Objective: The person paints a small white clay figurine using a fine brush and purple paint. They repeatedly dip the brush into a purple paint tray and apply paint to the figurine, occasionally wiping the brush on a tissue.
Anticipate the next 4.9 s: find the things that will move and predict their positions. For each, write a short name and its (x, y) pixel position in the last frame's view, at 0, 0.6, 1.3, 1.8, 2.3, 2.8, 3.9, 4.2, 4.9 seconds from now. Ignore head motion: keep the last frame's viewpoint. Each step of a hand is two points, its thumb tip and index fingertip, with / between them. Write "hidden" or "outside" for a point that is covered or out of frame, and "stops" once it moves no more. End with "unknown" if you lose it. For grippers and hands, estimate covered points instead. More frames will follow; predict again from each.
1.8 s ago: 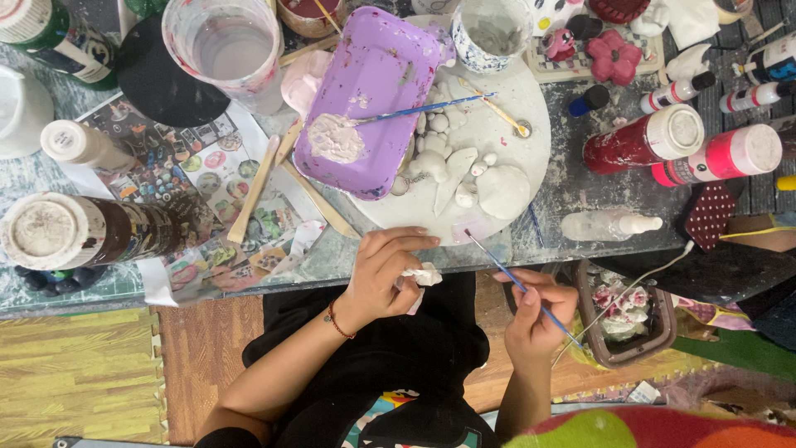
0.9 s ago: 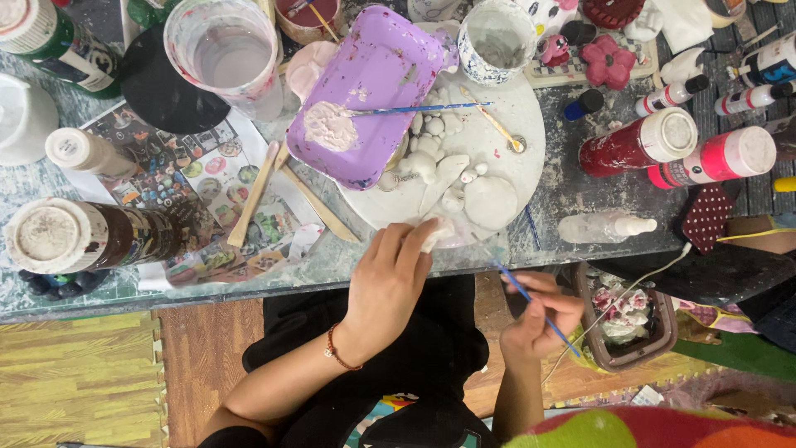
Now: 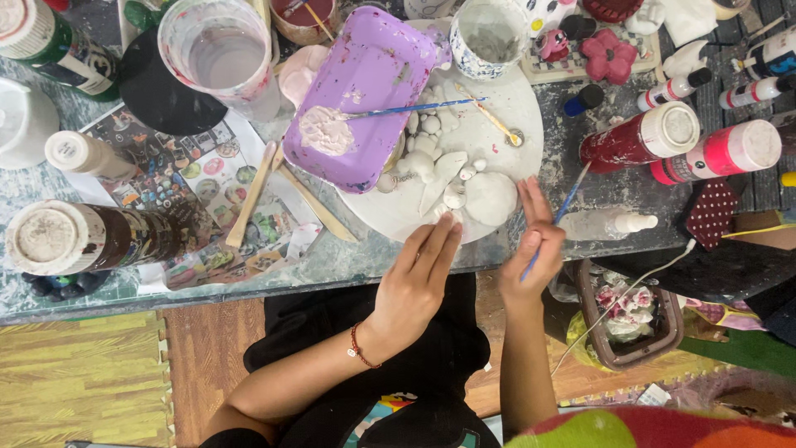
fine blue paintbrush: (556, 220) (554, 223) (560, 220) (576, 312) (562, 330) (562, 327) (585, 323) (572, 314) (565, 296)
crumpled white tissue: (453, 218) (472, 232) (437, 276) (432, 310) (441, 318) (455, 333) (453, 338) (456, 348) (446, 347)
left hand: (436, 268)/(451, 224) (444, 282)/(468, 248) (428, 288)/(437, 272) (428, 283)/(443, 260) (441, 284)/(455, 272) (452, 290)/(469, 286) (456, 315)/(459, 300) (457, 309)/(462, 282) (454, 326)/(444, 248)
right hand: (533, 230)/(529, 229) (531, 229)/(526, 227) (541, 233)/(531, 232) (604, 334)/(575, 312) (582, 329)/(563, 319) (581, 319)/(560, 313) (617, 315)/(582, 311) (586, 305)/(559, 303) (592, 282)/(560, 291)

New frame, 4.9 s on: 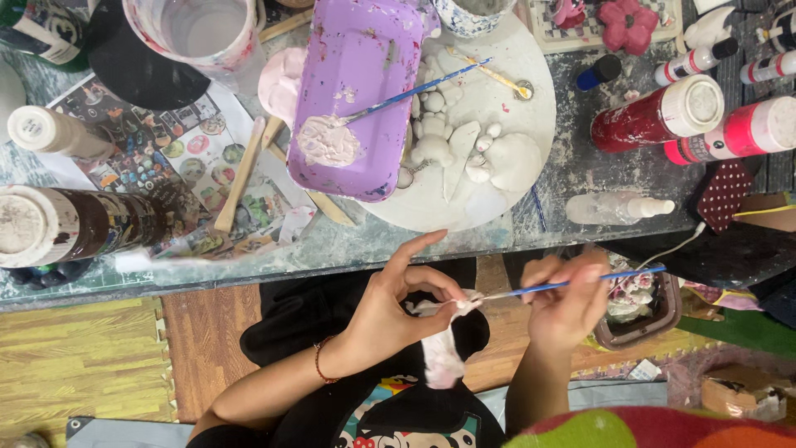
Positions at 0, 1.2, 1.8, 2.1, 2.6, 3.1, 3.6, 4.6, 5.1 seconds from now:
fine blue paintbrush: (567, 284) (513, 285) (495, 296) hidden hidden hidden hidden hidden hidden
crumpled white tissue: (442, 336) (417, 319) (414, 337) (410, 323) (413, 322) (415, 320) stops
left hand: (451, 314)/(441, 233) (462, 294)/(465, 282) (462, 302)/(481, 293) (447, 284)/(461, 273) (452, 281)/(463, 272) (456, 280)/(467, 270) (459, 287)/(472, 271) stops
right hand: (596, 269)/(562, 278) (525, 355)/(522, 338) (492, 303)/(501, 292) (503, 303)/(505, 294) (507, 309)/(505, 299) (501, 311)/(498, 305) (500, 304)/(491, 286) (498, 309)/(494, 298) (495, 311)/(488, 303)

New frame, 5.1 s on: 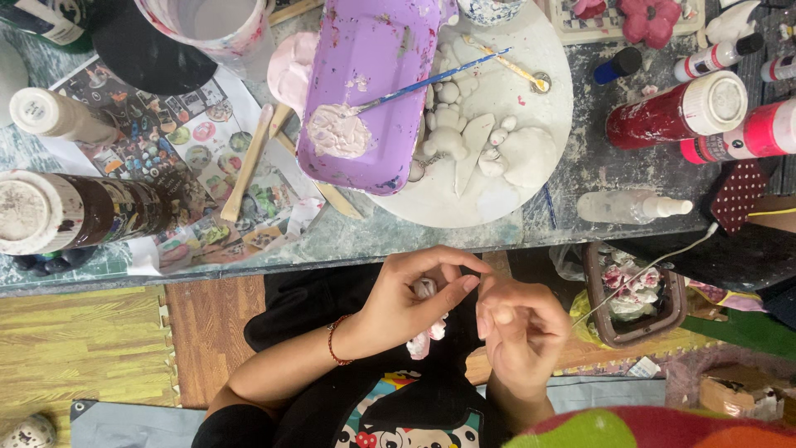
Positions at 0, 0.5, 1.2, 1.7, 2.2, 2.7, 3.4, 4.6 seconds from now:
crumpled white tissue: (424, 321) (421, 320) (419, 321) (419, 320) (421, 321) (420, 319) (417, 319) (403, 248)
left hand: (467, 287)/(481, 268) (458, 285)/(467, 257) (460, 285)/(466, 256) (462, 287)/(470, 256) (463, 289)/(472, 256) (461, 286)/(467, 260) (459, 280)/(462, 257) (402, 250)/(403, 224)
right hand: (502, 311)/(495, 302) (509, 297)/(504, 281) (503, 307)/(502, 295) (496, 311)/(489, 304) (508, 305)/(492, 293) (512, 306)/(495, 298) (511, 313)/(494, 304) (455, 244)/(473, 213)

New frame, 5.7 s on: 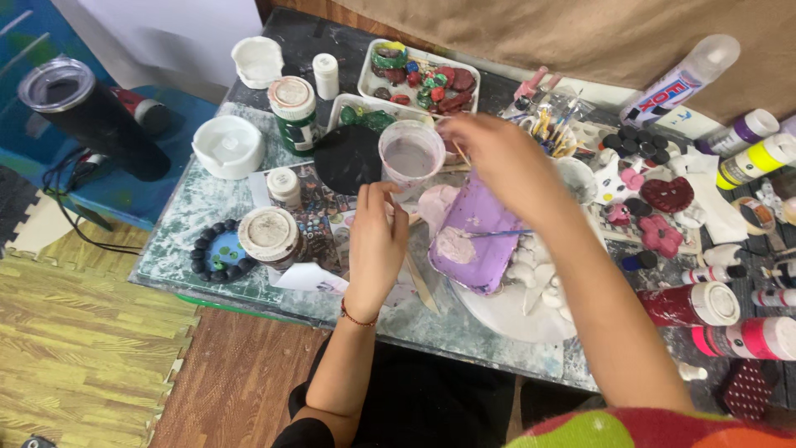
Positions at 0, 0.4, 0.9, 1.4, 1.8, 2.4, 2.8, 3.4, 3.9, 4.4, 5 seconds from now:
fine blue paintbrush: (622, 325) (647, 332) (615, 367) (597, 354) (603, 364) (612, 375) (598, 343) (597, 347) (584, 337) stops
left hand: (398, 210)/(394, 188) (514, 362)/(525, 355) (502, 350)/(522, 333) (499, 352)/(509, 337) stops
right hand: (465, 142)/(449, 133) (649, 363)/(648, 333) (582, 348)/(578, 343) (566, 340)/(565, 338) (569, 344)/(567, 342) (576, 349)/(574, 345) (566, 334)/(571, 338) (567, 333)/(568, 335) (558, 330)/(565, 337) stops

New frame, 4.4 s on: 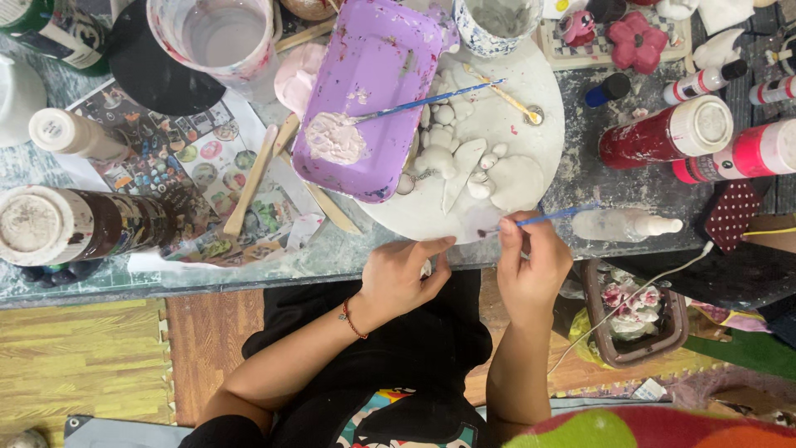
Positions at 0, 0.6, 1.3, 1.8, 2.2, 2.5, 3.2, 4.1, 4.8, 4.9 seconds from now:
fine blue paintbrush: (537, 220) (537, 220) (552, 246) (554, 246) (560, 253) (550, 241) (570, 248) (568, 267) (529, 229) (529, 223)
crumpled white tissue: (425, 268) (425, 268) (426, 267) (425, 269) (414, 271) (414, 269) (419, 267) (475, 240) (430, 269) (432, 271)
left hand: (444, 259)/(449, 238) (442, 258)/(446, 237) (442, 258)/(448, 237) (443, 257)/(447, 236) (423, 276)/(425, 250) (423, 268)/(428, 245) (429, 279)/(422, 275) (466, 269)/(464, 262) (438, 273)/(449, 272) (438, 265)/(449, 275)
right hand: (509, 216)/(513, 219) (508, 217)/(510, 221) (510, 226)/(510, 229) (518, 228)/(512, 226) (521, 234)/(512, 230) (514, 226)/(510, 223) (531, 235)/(527, 227) (538, 252)/(533, 245) (493, 221)/(491, 222) (494, 219)/(493, 221)

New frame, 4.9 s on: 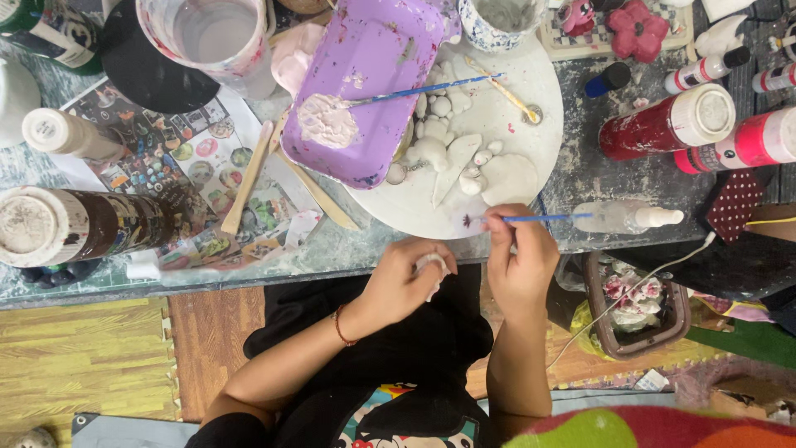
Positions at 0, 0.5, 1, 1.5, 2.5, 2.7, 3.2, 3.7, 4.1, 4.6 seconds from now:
fine blue paintbrush: (530, 219) (529, 222) (530, 224) (570, 237) (561, 235) (546, 240) (531, 265) (560, 315) (580, 330) (541, 344)
crumpled white tissue: (432, 268) (427, 273) (423, 261) (421, 281) (425, 259) (418, 256) (384, 300) (388, 326) stops
left hand: (438, 261)/(448, 271) (444, 244)/(448, 272) (440, 243)/(447, 258) (417, 283)/(436, 261) (425, 272)/(433, 235) (419, 262)/(424, 229) (422, 309)/(422, 285) (434, 331)/(434, 310) stops
right hand: (494, 215)/(493, 216) (496, 215)/(491, 215) (495, 217)/(492, 217) (532, 232)/(524, 225) (552, 237)/(543, 233) (541, 242)/(529, 240) (535, 267)/(520, 262) (560, 313)/(545, 300) (568, 325)/(555, 310) (554, 354)/(557, 328)

